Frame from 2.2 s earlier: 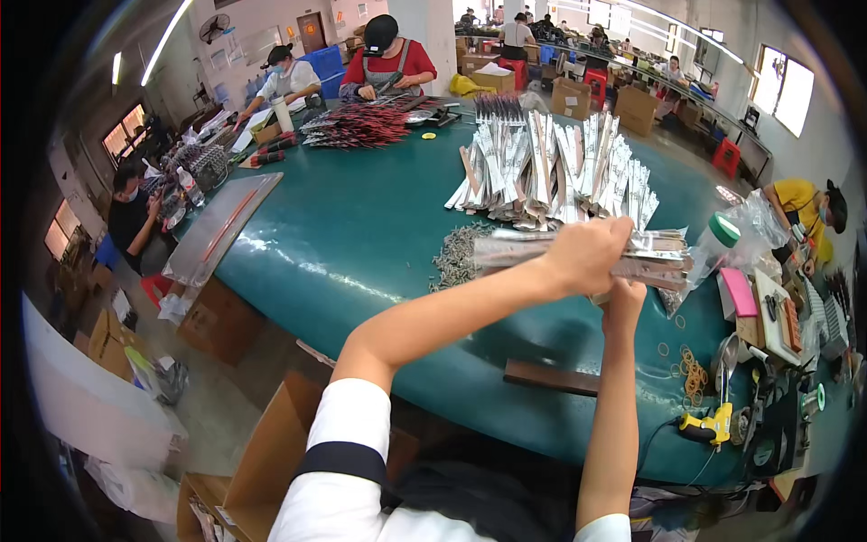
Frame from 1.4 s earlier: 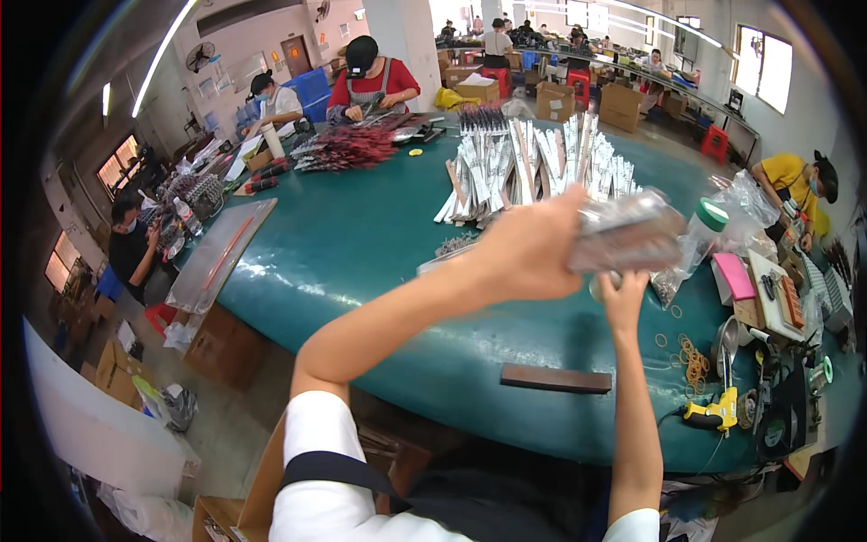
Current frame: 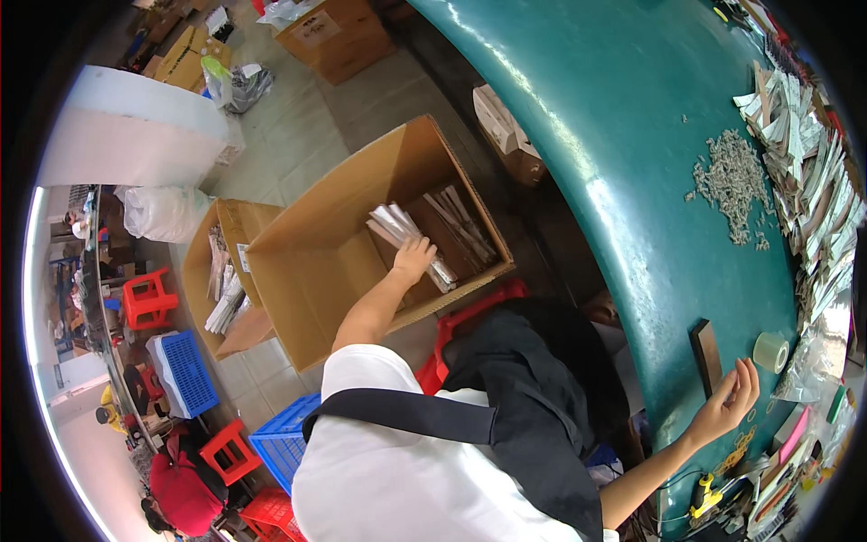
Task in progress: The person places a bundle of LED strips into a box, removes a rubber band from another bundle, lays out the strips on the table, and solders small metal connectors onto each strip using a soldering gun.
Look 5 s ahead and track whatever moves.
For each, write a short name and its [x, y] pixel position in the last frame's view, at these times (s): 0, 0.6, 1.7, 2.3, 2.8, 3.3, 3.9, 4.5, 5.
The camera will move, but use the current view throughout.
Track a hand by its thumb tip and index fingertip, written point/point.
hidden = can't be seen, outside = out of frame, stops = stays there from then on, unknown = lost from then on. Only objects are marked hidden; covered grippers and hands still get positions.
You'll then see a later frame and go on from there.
roll of clear tape: [771, 352] [771, 352] [771, 352] [771, 352] [796, 415] [782, 421] stops
yellow soldering gun: [706, 497] [706, 497] [706, 497] [706, 497] [706, 497] [706, 497] [700, 501] outside outside
left hand: [419, 263]/[432, 249] [532, 107]/[543, 106] [683, 200]/[690, 188] [715, 211]/[725, 213] [710, 200]/[716, 202] [707, 200]/[714, 201] [698, 189]/[705, 192] [701, 199]/[709, 202] [780, 245]/[787, 247]
right hand: [737, 373]/[742, 361] [737, 391]/[738, 387] [721, 376]/[728, 375] [771, 358]/[796, 367] [794, 402]/[796, 423] [760, 460]/[749, 469] [697, 491]/[685, 497] [682, 538]/[693, 532] outside

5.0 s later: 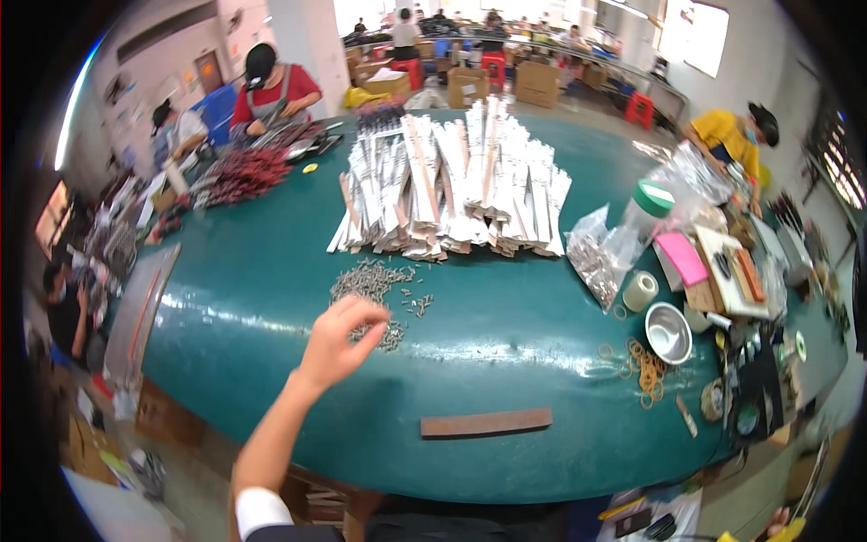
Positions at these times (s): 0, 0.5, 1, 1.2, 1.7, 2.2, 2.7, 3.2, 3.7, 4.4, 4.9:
yellow soldering gun: [714, 443] [705, 446] [692, 445] [688, 452] [693, 416] [690, 403] [687, 402] [687, 402] [687, 402] [689, 403] [702, 405]
bundle of white and copper LED strips: [485, 152] [487, 143] [466, 129] [459, 127] [498, 235] [502, 274] [547, 274] [446, 304] [454, 311] [520, 369] [581, 363]
tan rubber band: hidden hidden hidden hidden [459, 262] [487, 301] [476, 324] [465, 348] [469, 360] hidden hidden
left hand: [379, 325]/[384, 317] [500, 162]/[465, 148] [472, 146]/[451, 153] [467, 137]/[477, 142] [467, 286]/[472, 253] [508, 330]/[500, 289] [504, 370]/[521, 302] [460, 275]/[468, 265] [468, 280]/[479, 273] [508, 344]/[534, 330] [563, 360]/[619, 365]
right hand: [739, 533]/[757, 505] [707, 459]/[710, 425] [694, 459]/[696, 431] [686, 462]/[687, 431] [700, 418]/[693, 406] [694, 407]/[702, 425] [512, 304]/[556, 269] [473, 354]/[483, 300] [491, 369]/[499, 368] [674, 406]/[679, 430] [680, 411]/[679, 417]

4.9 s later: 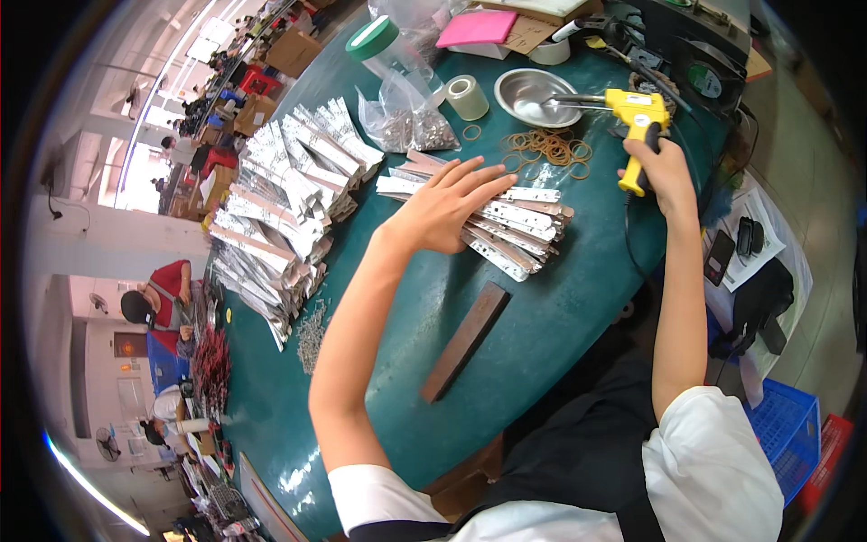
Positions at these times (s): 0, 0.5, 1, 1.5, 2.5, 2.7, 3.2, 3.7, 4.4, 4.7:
yellow soldering gun: [639, 117] [782, 199] [751, 226] [723, 233] [646, 232] [605, 239] [591, 254] stops
white LED strip: hidden hidden hidden hidden [451, 345] [432, 352] [429, 354] [429, 354] [414, 362] [419, 364]
white LED strip: hidden hidden hidden hidden [415, 322] [411, 330] [412, 332] [442, 311] [444, 294] [444, 294]
left hand: [467, 228]/[509, 177] [456, 240]/[478, 207] [467, 223]/[481, 196] [443, 228]/[453, 208] [431, 329]/[439, 313] [426, 339]/[438, 314] [422, 352]/[432, 329] [443, 328]/[451, 309] [412, 369]/[416, 360] [419, 372]/[425, 357]
right hand: [628, 142]/[638, 146] [757, 206]/[759, 153] [732, 251]/[723, 181] [704, 260]/[694, 186] [645, 263]/[617, 180] [617, 271]/[578, 195] [610, 277]/[566, 214] stops

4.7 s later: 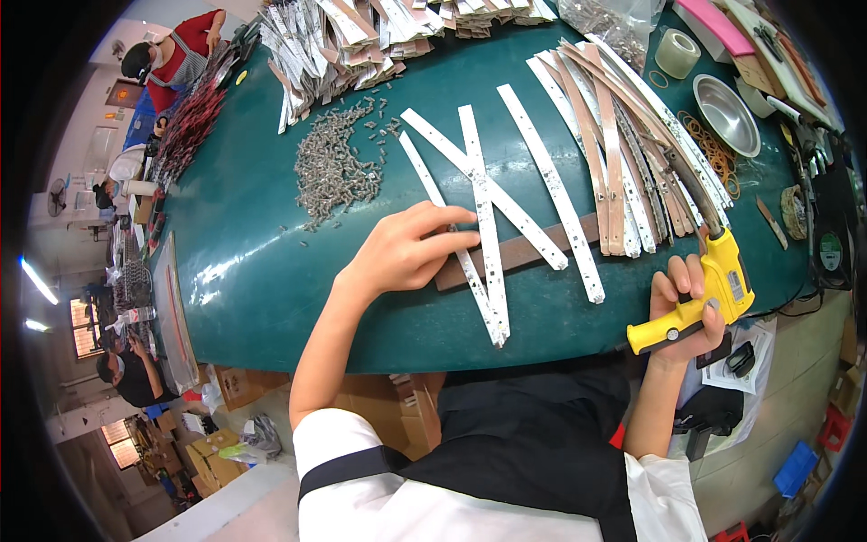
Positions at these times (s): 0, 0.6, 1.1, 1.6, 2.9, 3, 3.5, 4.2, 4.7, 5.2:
white LED strip: [486, 222] [486, 222] [486, 222] [486, 222] [475, 241] [470, 234] stops
white LED strip: [489, 188] [490, 185] [525, 202] [518, 212] [492, 230] [493, 232] [490, 230] stops
white LED strip: [557, 194] [557, 194] [557, 194] [562, 192] [511, 244] [513, 244] [511, 246] [507, 228] stops
white LED strip: hidden hidden hidden hidden hidden hidden hidden hidden [580, 169] [569, 204]
white LED strip: hidden hidden hidden hidden hidden hidden hidden hidden [591, 171] [582, 194]
left hand: [446, 248]/[472, 238] [476, 201]/[506, 191] [503, 212]/[522, 204] [540, 234]/[565, 184] [490, 220]/[506, 175] [489, 220]/[495, 153] [506, 247]/[501, 164] [535, 189]/[569, 147] [573, 160]/[593, 155] [541, 201]/[580, 187]

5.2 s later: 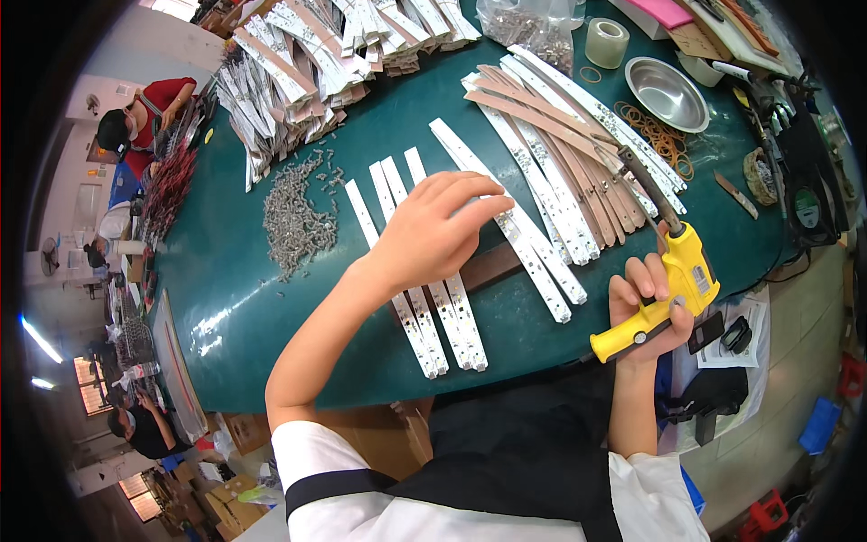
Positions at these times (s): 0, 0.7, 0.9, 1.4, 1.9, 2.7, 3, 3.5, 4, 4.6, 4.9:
white LED strip: [505, 225] [468, 242] [467, 241] [458, 250] stops
white LED strip: [515, 213] [491, 225] [489, 224] [475, 238] stops
white LED strip: hidden hidden hidden hidden [557, 132] [490, 210] [494, 205] [505, 212] [490, 226] [496, 216] [496, 216]
white LED strip: hidden hidden hidden hidden hidden [490, 194] [498, 201] [509, 206] [499, 232] [507, 216] [506, 215]
left hand: [477, 227]/[510, 208] [483, 248]/[487, 218] [494, 256]/[495, 217] [484, 277]/[473, 207] [564, 136]/[583, 113] [487, 214]/[491, 179] [491, 210]/[498, 195] [484, 209]/[516, 207] [484, 219]/[504, 206] [478, 208]/[508, 202] [472, 202]/[503, 197]
right hand: [682, 312]/[660, 222] [681, 310]/[656, 222] [678, 309]/[655, 222] [681, 314]/[660, 223] [694, 316]/[678, 227] [695, 315]/[677, 225] [695, 313]/[675, 225] [690, 309]/[667, 222] stops

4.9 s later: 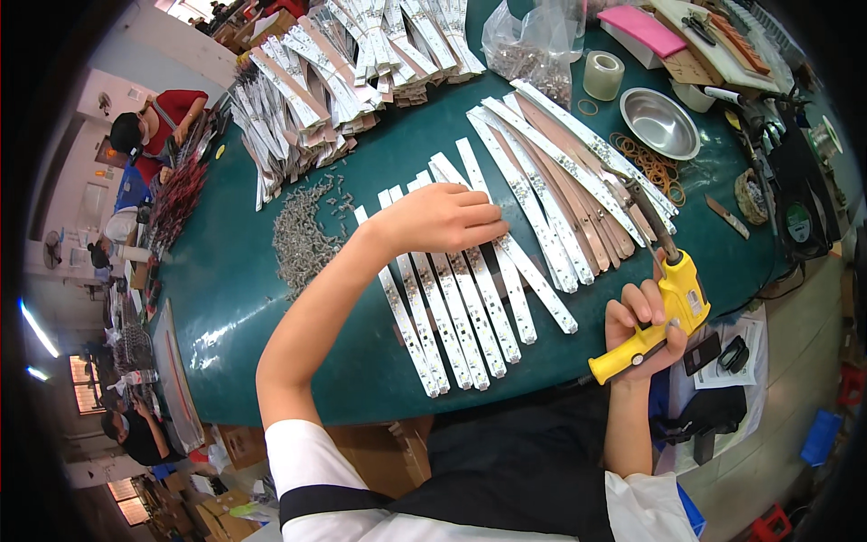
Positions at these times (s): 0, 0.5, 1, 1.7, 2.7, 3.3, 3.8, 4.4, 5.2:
yellow soldering gun: [681, 298] [681, 299] [683, 297] [658, 322] [655, 334] [661, 354] [640, 354] [596, 367] [541, 373]
white LED strip: [507, 243] [521, 246] [525, 245] [516, 242] [511, 249] stops
small metal connector: hidden hidden hidden hidden hidden hidden hidden [350, 248] [397, 296]
left hand: [475, 230]/[505, 225] [494, 232]/[513, 224] [523, 272]/[507, 194] [520, 263]/[511, 209] [480, 276]/[468, 220] [452, 303]/[445, 241] [373, 254]/[371, 241] [353, 254]/[351, 249] [391, 301]/[390, 289]
right hand: [678, 328]/[655, 249] [679, 330]/[657, 249] [680, 329]/[658, 250] [646, 357]/[630, 265] [636, 368]/[628, 276] [636, 391]/[645, 286] [614, 393]/[622, 287] [569, 402]/[581, 297] [507, 407]/[529, 306]

